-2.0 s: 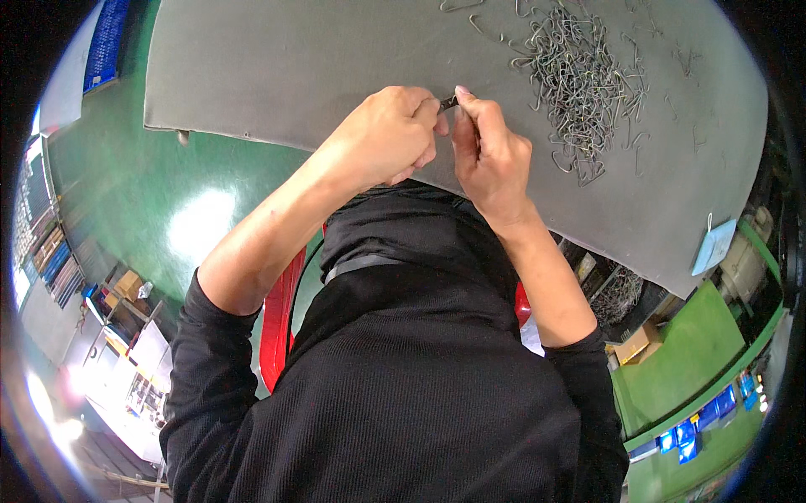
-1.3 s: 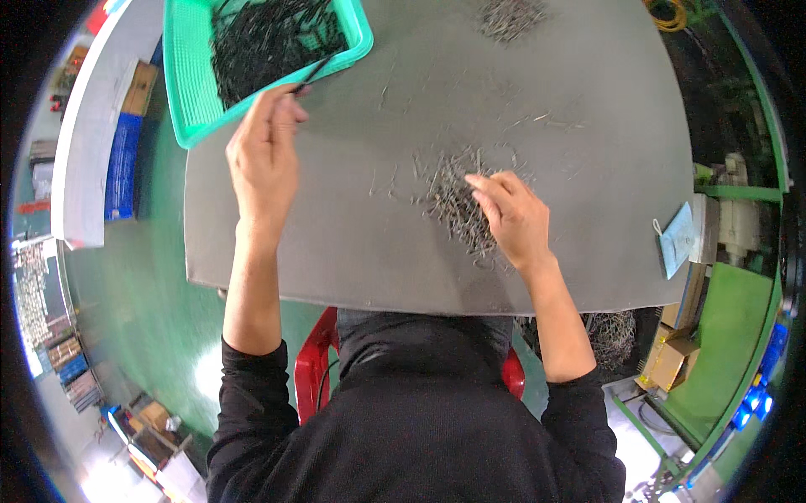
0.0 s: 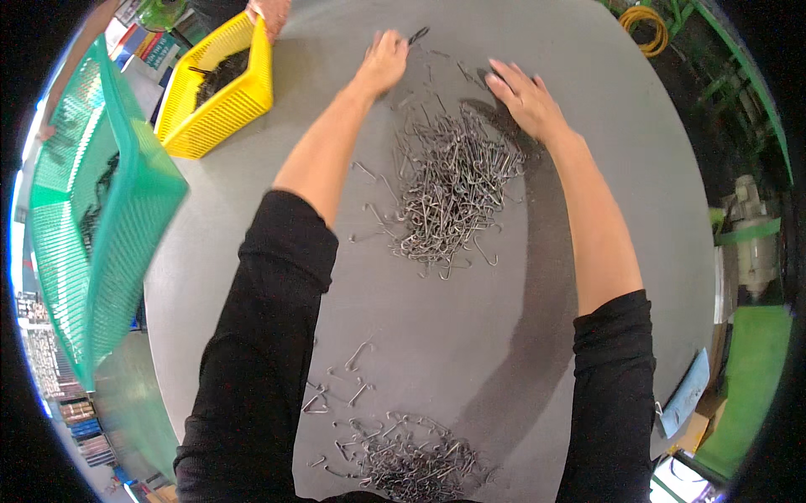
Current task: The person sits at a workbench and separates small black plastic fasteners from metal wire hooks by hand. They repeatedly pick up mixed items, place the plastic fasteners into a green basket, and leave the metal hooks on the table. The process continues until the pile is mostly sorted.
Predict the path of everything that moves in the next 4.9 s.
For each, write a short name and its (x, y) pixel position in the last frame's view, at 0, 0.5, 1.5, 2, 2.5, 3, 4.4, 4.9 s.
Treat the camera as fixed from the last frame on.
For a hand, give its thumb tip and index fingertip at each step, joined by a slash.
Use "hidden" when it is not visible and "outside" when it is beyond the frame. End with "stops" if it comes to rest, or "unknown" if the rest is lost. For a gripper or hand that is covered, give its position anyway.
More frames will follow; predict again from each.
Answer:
black plastic fastener: (418, 35) (448, 247) (401, 118) (387, 127) (385, 139) (386, 119) (434, 289) (339, 418)
small pile of metal hooks: (451, 182) (430, 308) hidden hidden hidden hidden hidden hidden
left hand: (406, 42)/(403, 36) (418, 250)/(438, 226) (375, 123)/(379, 111) (365, 130)/(370, 131) (363, 143)/(364, 146) (363, 129)/(365, 123) (406, 292)/(414, 268) (319, 420)/(328, 408)
right hand: (491, 82)/(496, 61) (446, 291)/(454, 245) (557, 251)/(574, 216) (649, 88)/(669, 90) (501, 6)/outside (385, 10)/outside (431, 339)/(426, 292) (480, 498)/(493, 474)

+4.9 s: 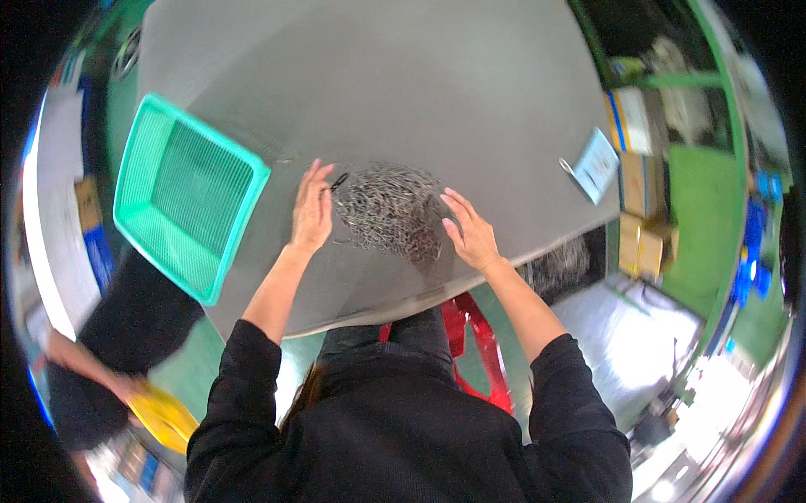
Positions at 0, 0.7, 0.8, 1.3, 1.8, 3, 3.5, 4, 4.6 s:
black plastic fastener: (338, 182) (334, 227) (342, 232) (440, 264) (468, 256) (362, 272) (304, 155) (321, 171) (473, 156)
large pile of metal hooks: (388, 211) (388, 211) (388, 211) (388, 211) (388, 211) (388, 211) (388, 211) (397, 206) (485, 181)
red plastic chair: (453, 352) (453, 385) (449, 380) (441, 378) stops
black crate of metal hooks: (560, 264) (560, 264) (560, 264) (564, 256) (584, 299) (537, 77) (523, 80) stops
left hand: (326, 191)/(329, 177) (316, 229)/(325, 224) (326, 234)/(334, 228) (431, 265)/(434, 261) (460, 258)/(462, 255) (363, 283)/(367, 281) (306, 168)/(297, 154) (321, 183)/(323, 166) (463, 158)/(470, 152)
right hand: (446, 222)/(445, 197) (488, 346)/(497, 338) (493, 339)/(503, 333) (545, 279)/(544, 285) (556, 338)/(558, 333) (561, 110)/(563, 109) (478, 219)/(497, 198) (339, 266)/(329, 239) (441, 215)/(437, 198)

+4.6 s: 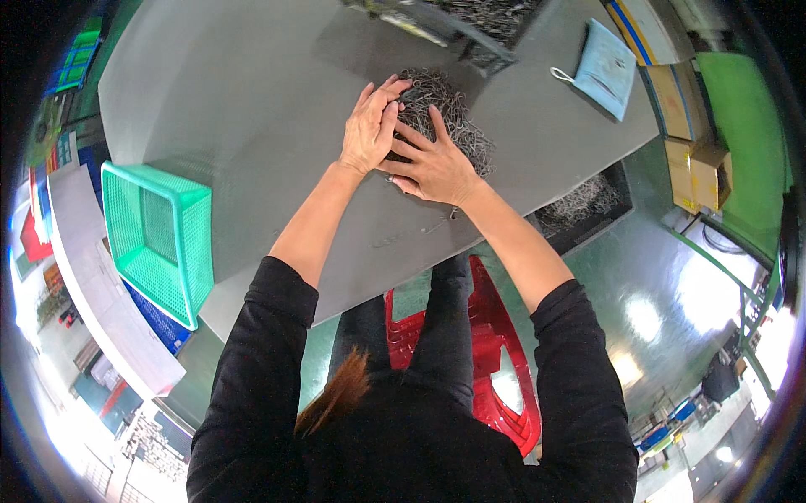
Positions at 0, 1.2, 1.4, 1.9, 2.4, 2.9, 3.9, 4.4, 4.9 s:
black plastic fastener: (408, 96) (607, 117) (604, 92) (579, 56) (583, 126) (611, 219) (207, 252) (298, 222) (307, 297)
large pile of metal hooks: (438, 123) (571, 141) (558, 139) (573, 143) (588, 148) hidden hidden hidden hidden
black crate of metal hooks: (466, 19) (466, 19) (466, 19) (466, 19) (466, 19) (466, 19) (466, 19) (466, 19) outside
light blue pouch with loop: (606, 69) (612, 73) (611, 71) (596, 50) stops
left hand: (394, 103)/(404, 92) (596, 116)/(601, 112) (596, 94)/(595, 87) (571, 53)/(572, 41) (576, 122)/(585, 115) (603, 219)/(602, 211) (209, 267)/(221, 258) (295, 242)/(307, 240) (310, 315)/(321, 313)
right hand: (396, 183)/(380, 164) (526, 184)/(514, 163) (527, 182)/(517, 162) unknown

